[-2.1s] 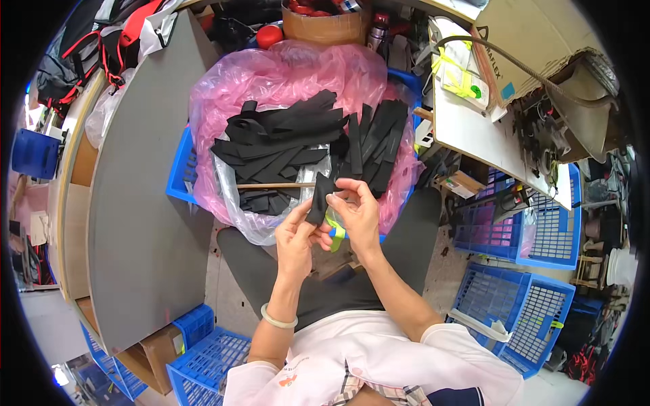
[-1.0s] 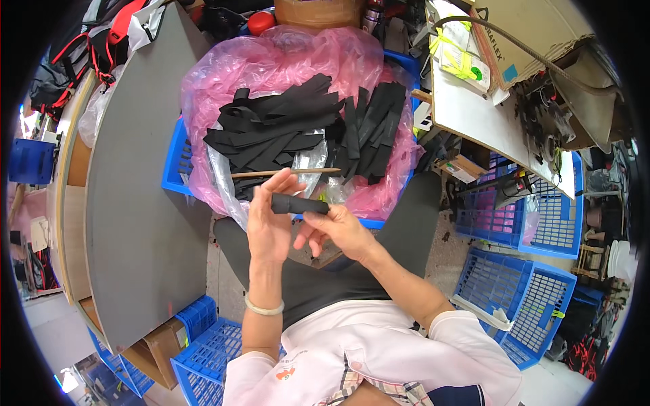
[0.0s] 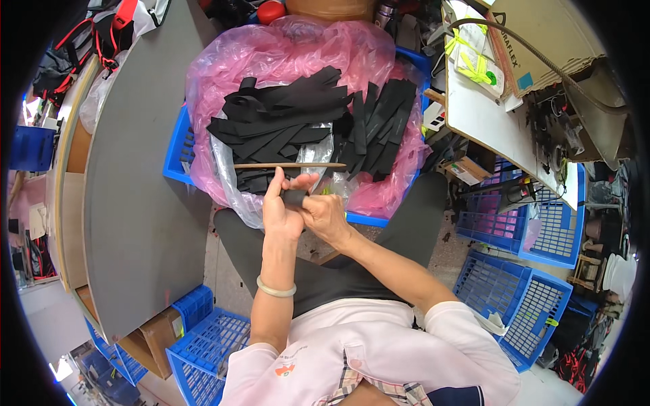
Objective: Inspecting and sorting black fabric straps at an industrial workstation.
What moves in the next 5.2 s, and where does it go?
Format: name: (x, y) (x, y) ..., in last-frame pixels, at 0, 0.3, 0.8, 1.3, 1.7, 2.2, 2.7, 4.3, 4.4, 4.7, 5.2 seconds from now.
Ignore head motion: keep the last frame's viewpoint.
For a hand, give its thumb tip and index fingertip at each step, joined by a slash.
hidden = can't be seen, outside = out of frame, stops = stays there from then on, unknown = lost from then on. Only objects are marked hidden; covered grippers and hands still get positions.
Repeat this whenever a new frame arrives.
short black fabric sleeve: (294, 199) (296, 203) (288, 194) (283, 202) (285, 203) (238, 189) (223, 189) (221, 183) (222, 184) (240, 181) (215, 185)
wooden stick: (289, 165) (289, 165) (289, 165) (289, 165) (289, 165) (278, 166) (295, 197) (257, 190) (257, 190) (268, 191) (274, 198)
left hand: (273, 171)/(283, 189) (295, 177)/(310, 193) (274, 167)/(285, 186) (279, 176)/(280, 195) (276, 175)/(281, 196) (223, 171)/(230, 182) (205, 171)/(215, 182) (201, 178)/(242, 186) (200, 179)/(242, 184) (224, 170)/(245, 176) (202, 181)/(214, 201)
right hand: (300, 201)/(293, 195) (296, 208)/(290, 212) (300, 200)/(299, 184) (299, 219)/(299, 217) (310, 227)/(302, 222) (315, 166)/(315, 160) (373, 225)/(368, 211) (325, 230)/(317, 240) (326, 230)/(317, 243) (321, 231)/(317, 248) (332, 222)/(336, 235)

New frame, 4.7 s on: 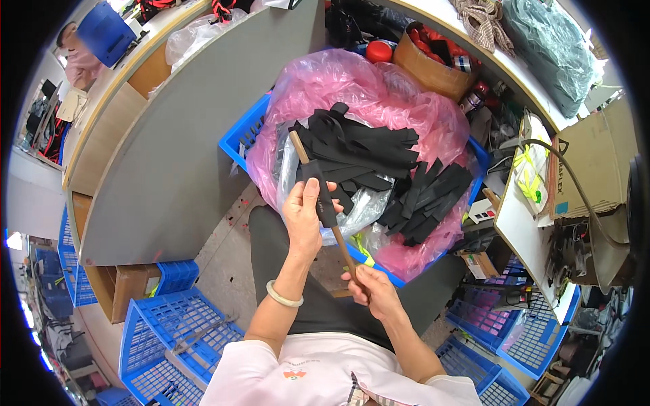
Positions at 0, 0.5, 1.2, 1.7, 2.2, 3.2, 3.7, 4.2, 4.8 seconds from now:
short black fabric sleeve: (319, 194) (284, 183) (295, 205) (329, 227) (334, 198) (330, 176) (328, 167) (324, 167) (321, 175)
wooden stick: (328, 213) (324, 221) (338, 190) (344, 192) stops
left hand: (311, 178)/(325, 192) (275, 174)/(275, 198) (297, 200)/(296, 194) (336, 231)/(335, 223) (329, 200)/(326, 202) (358, 177)/(355, 169) (335, 169)/(339, 169) (335, 167)/(339, 168) (325, 168)/(330, 167)
right hand: (360, 268)/(348, 282) (368, 264)/(365, 277) (364, 200)/(366, 192) (336, 217)/(339, 219) (346, 193)/(351, 203) (373, 147)/(376, 144) (352, 167)/(353, 161) (346, 163)/(350, 159) (339, 170)/(339, 167)

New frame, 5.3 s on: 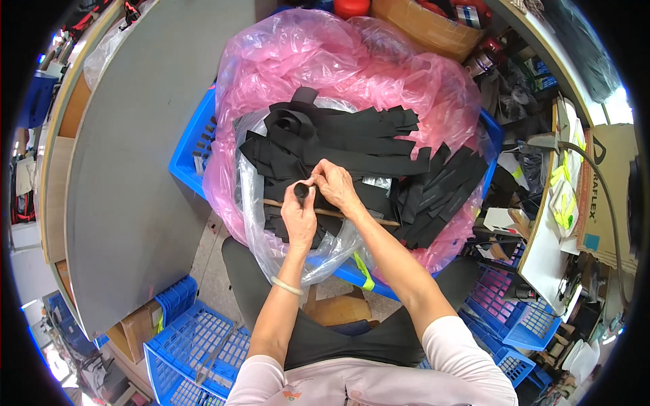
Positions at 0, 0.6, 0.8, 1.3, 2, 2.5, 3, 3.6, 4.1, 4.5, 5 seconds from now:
short black fabric sleeve: (302, 191) (295, 183) (312, 180) (298, 170) (351, 286) (352, 293) (345, 292) (331, 321) (325, 305) (314, 288) (341, 317)
long black fabric strap: (316, 165) (326, 171) (327, 169) (371, 179) (405, 310) (442, 351) (408, 361) (393, 361) (366, 353) (355, 329) (364, 334)
left hand: (310, 189)/(308, 181) (300, 179)/(301, 183) (320, 180)/(324, 178) (308, 169)/(312, 170) (363, 277)/(361, 246) (360, 273)/(375, 266) (364, 278)/(362, 268) (351, 303)/(347, 298) (351, 302)/(345, 281) (346, 287)/(341, 272) (363, 306)/(374, 298)
right hand: (315, 175)/(318, 175) (336, 166)/(334, 156) (331, 169)/(334, 163) (372, 150)/(379, 156) (378, 292)/(387, 281) (429, 336)/(439, 343) (396, 349)/(406, 359) (380, 349)/(392, 357) (350, 357)/(356, 326) (347, 348)/(346, 315) (359, 331)/(357, 321)

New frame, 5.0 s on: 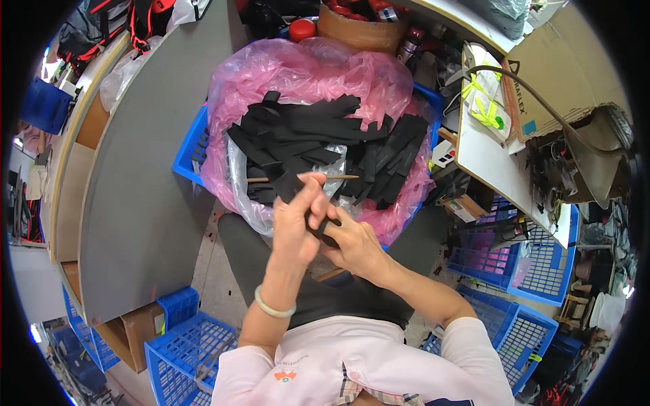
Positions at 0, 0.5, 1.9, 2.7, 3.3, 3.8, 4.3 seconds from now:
short black fabric sleeve: (292, 193) (337, 224) (368, 215) (345, 238) (336, 251) (332, 256) (333, 247)
long black fabric strap: (323, 229) (337, 230) (373, 206) (344, 221) (362, 257) (367, 264) (365, 249)
left hand: (305, 178)/(315, 176) (366, 236)/(368, 226) (355, 257)/(361, 265) (358, 253)/(363, 245) (347, 251)/(333, 242) (355, 237)/(334, 247) (351, 248)/(341, 242)
right hand: (327, 247)/(319, 228) (367, 238)/(368, 201) (372, 189)/(375, 189) (343, 207)/(348, 215) (348, 283)/(356, 232) (350, 262)/(362, 262) (352, 250)/(357, 239)

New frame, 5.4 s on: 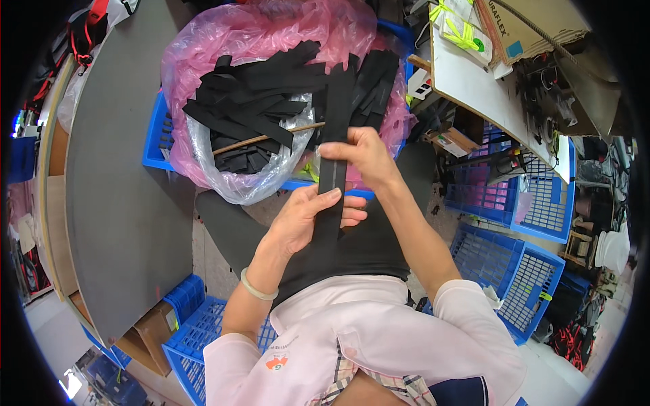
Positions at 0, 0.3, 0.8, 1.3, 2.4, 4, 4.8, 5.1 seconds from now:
short black fabric sleeve: (332, 178) (343, 161) (384, 93) (362, 87) (362, 87) (362, 87) hidden hidden
long black fabric strap: (334, 152) (344, 153) (382, 98) (361, 91) (361, 91) (361, 91) hidden hidden
short black fabric sleeve: hidden hidden hidden hidden (280, 196) (300, 177) stops
left hand: (339, 191)/(352, 193) (342, 212)/(344, 198) (317, 174)/(318, 170) (238, 170)/(237, 171) (277, 190)/(282, 193) (316, 206)/(299, 187) (306, 182)/(301, 187) (301, 183)/(297, 186)
right hand: (326, 149)/(324, 147) (344, 122)/(344, 132) (383, 70)/(395, 71) (267, 167)/(270, 165) (309, 221)/(299, 211) (316, 187)/(317, 183) (317, 173)/(315, 168) (316, 178)/(314, 170)

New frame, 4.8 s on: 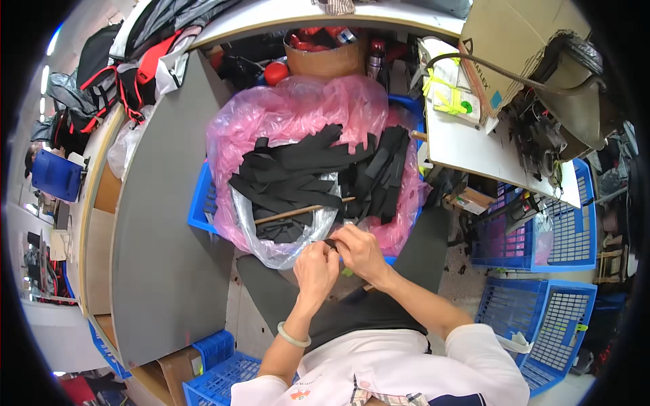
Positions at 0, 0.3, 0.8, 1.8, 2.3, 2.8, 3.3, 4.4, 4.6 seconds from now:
short black fabric sleeve: (330, 245) (330, 243) (325, 237) (317, 207) (324, 222) (311, 218) (322, 226) (331, 241) (320, 249)
left hand: (331, 249)/(327, 252) (328, 249)/(325, 251) (323, 244)/(320, 241) (322, 226)/(325, 225) (316, 221)/(322, 230) (327, 221)/(328, 236) (311, 224)/(312, 242) (320, 239)/(321, 249) (316, 236)/(317, 246)
right hand: (340, 240)/(338, 236) (340, 245)/(337, 238) (329, 236)/(332, 233) (334, 222)/(334, 212) (332, 230)/(331, 216) (337, 227)/(331, 215) (331, 231)/(334, 218) (345, 236)/(333, 224) (333, 248)/(324, 234)

